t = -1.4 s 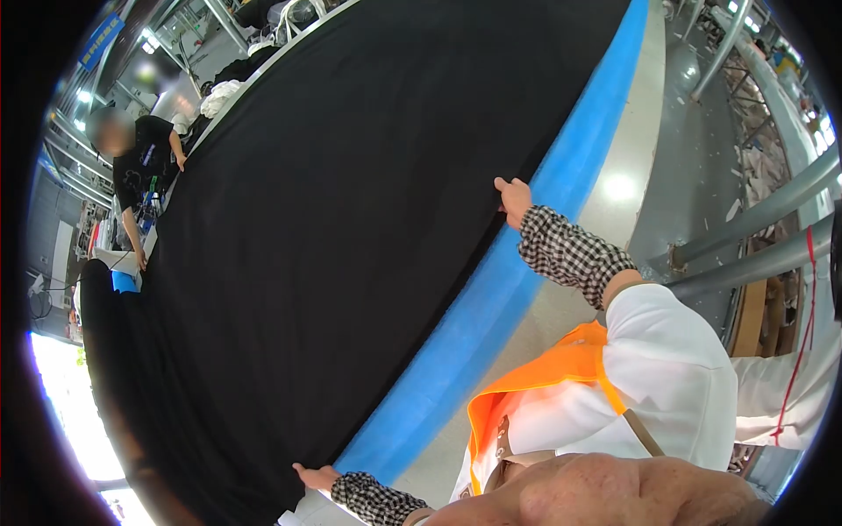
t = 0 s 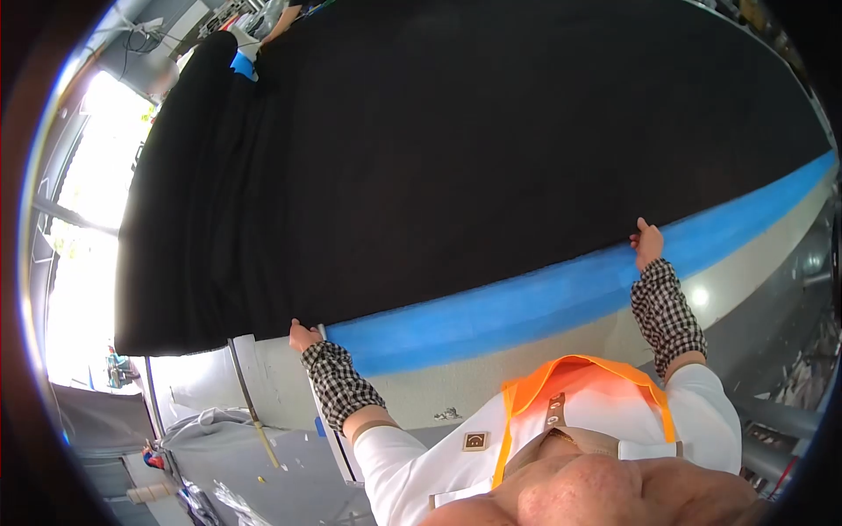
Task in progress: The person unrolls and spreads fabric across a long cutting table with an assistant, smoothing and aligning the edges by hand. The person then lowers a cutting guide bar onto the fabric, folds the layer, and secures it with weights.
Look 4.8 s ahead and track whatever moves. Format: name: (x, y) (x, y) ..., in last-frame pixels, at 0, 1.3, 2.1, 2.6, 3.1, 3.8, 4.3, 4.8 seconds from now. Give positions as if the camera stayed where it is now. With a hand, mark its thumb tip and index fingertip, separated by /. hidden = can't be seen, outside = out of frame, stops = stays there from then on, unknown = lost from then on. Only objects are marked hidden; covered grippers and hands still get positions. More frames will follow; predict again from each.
black fabric: (447, 158) (515, 151) (577, 145) stops
left hand: (292, 319)/(298, 321) (294, 327)/(291, 330) (294, 292)/(271, 296) (321, 292)/(297, 290) (408, 313)/(385, 295) (399, 312)/(366, 300) (389, 316)/(366, 300) (392, 309)/(366, 299)
right hand: (639, 217)/(639, 223) (640, 219)/(638, 229) (688, 157)/(710, 147) (643, 204)/(662, 192) (630, 335)/(634, 312) stops

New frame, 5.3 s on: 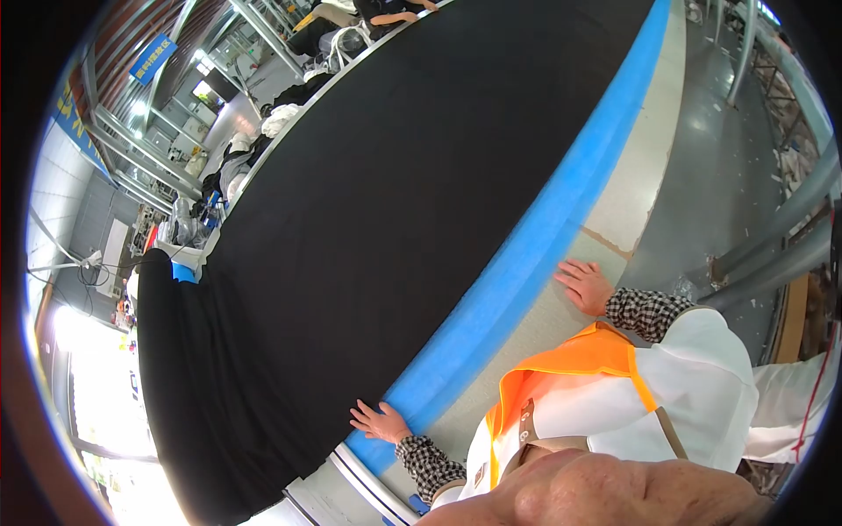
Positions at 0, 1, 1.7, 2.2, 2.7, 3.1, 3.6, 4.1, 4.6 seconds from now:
right hand: (569, 292)/(558, 276) (570, 292)/(558, 276) (569, 290)/(558, 274) (567, 291)/(557, 275) (564, 289)/(554, 273) (531, 85)/(551, 54) (533, 162)/(551, 148) (494, 307)/(487, 257) (548, 148)/(559, 111)

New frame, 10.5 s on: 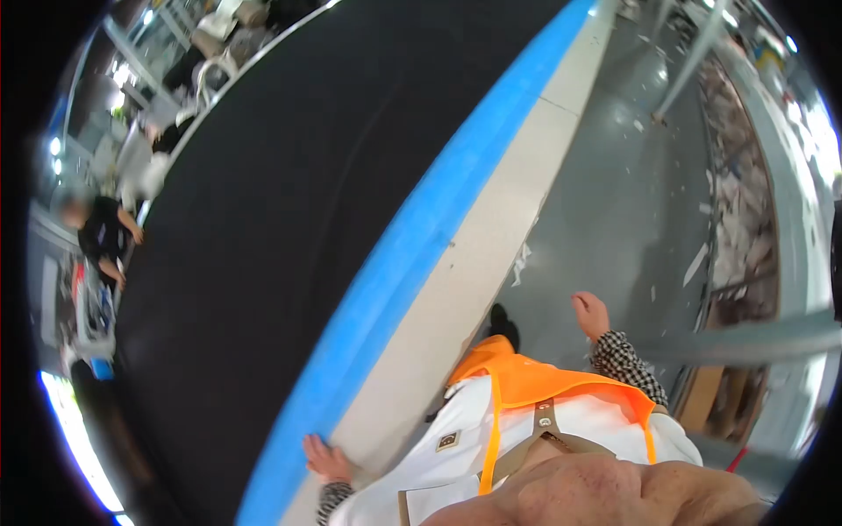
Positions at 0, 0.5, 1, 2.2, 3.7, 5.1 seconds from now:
black fabric: (270, 210) (270, 210) (311, 173) (311, 209) (328, 186) (328, 186)
left hand: (334, 447)/(313, 435) (426, 209)/(415, 200) (415, 178)/(407, 172) (405, 192)/(407, 189) (383, 217)/(363, 218) (392, 218)/(359, 226)
right hand: (578, 297)/(576, 295) (566, 145)/(564, 143) (489, 92)/(485, 89) (469, 101)/(466, 101) (460, 93)/(453, 87) (358, 132)/(347, 124)

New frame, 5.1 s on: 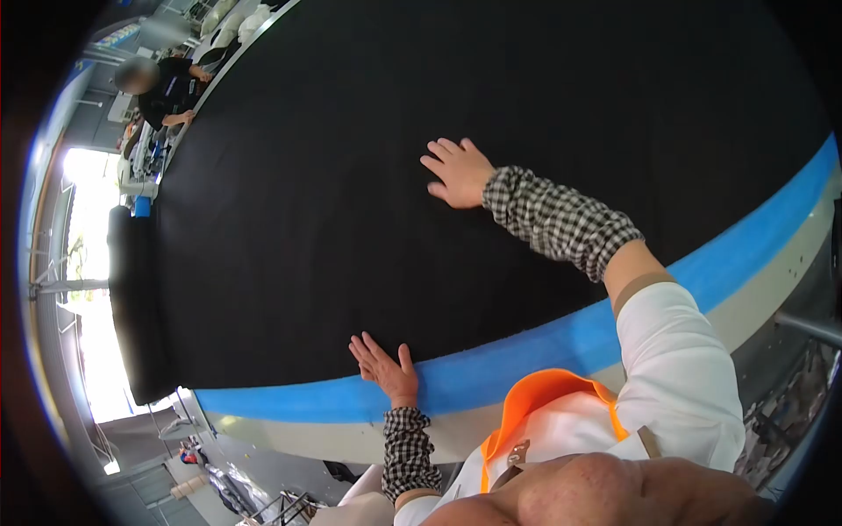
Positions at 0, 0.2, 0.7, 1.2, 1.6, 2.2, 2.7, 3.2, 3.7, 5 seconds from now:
right hand: (433, 187)/(429, 156) (455, 66)/(463, 31) (635, 92)/(647, 76) (658, 204)/(664, 172) (682, 290)/(696, 270) unknown

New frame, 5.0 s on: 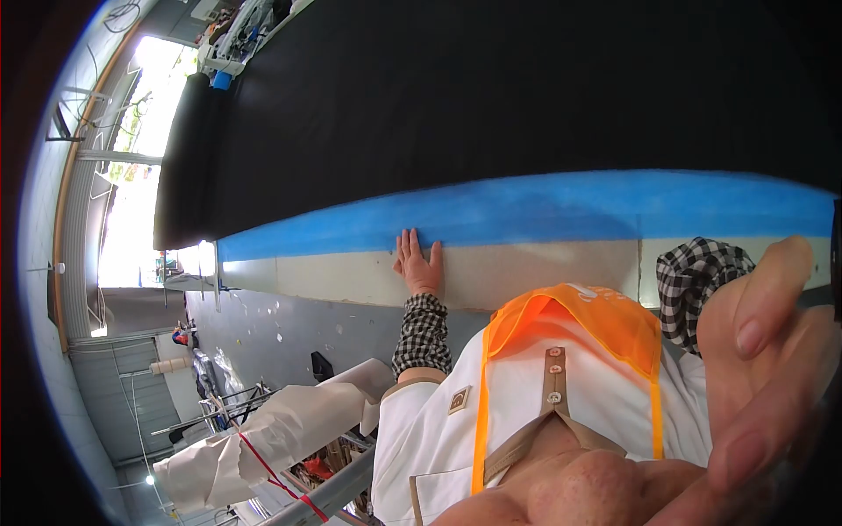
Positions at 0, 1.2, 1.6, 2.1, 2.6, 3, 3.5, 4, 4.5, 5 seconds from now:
right hand: (761, 442)/(760, 472) (635, 116)/(631, 113) (649, 139)/(662, 122) stops

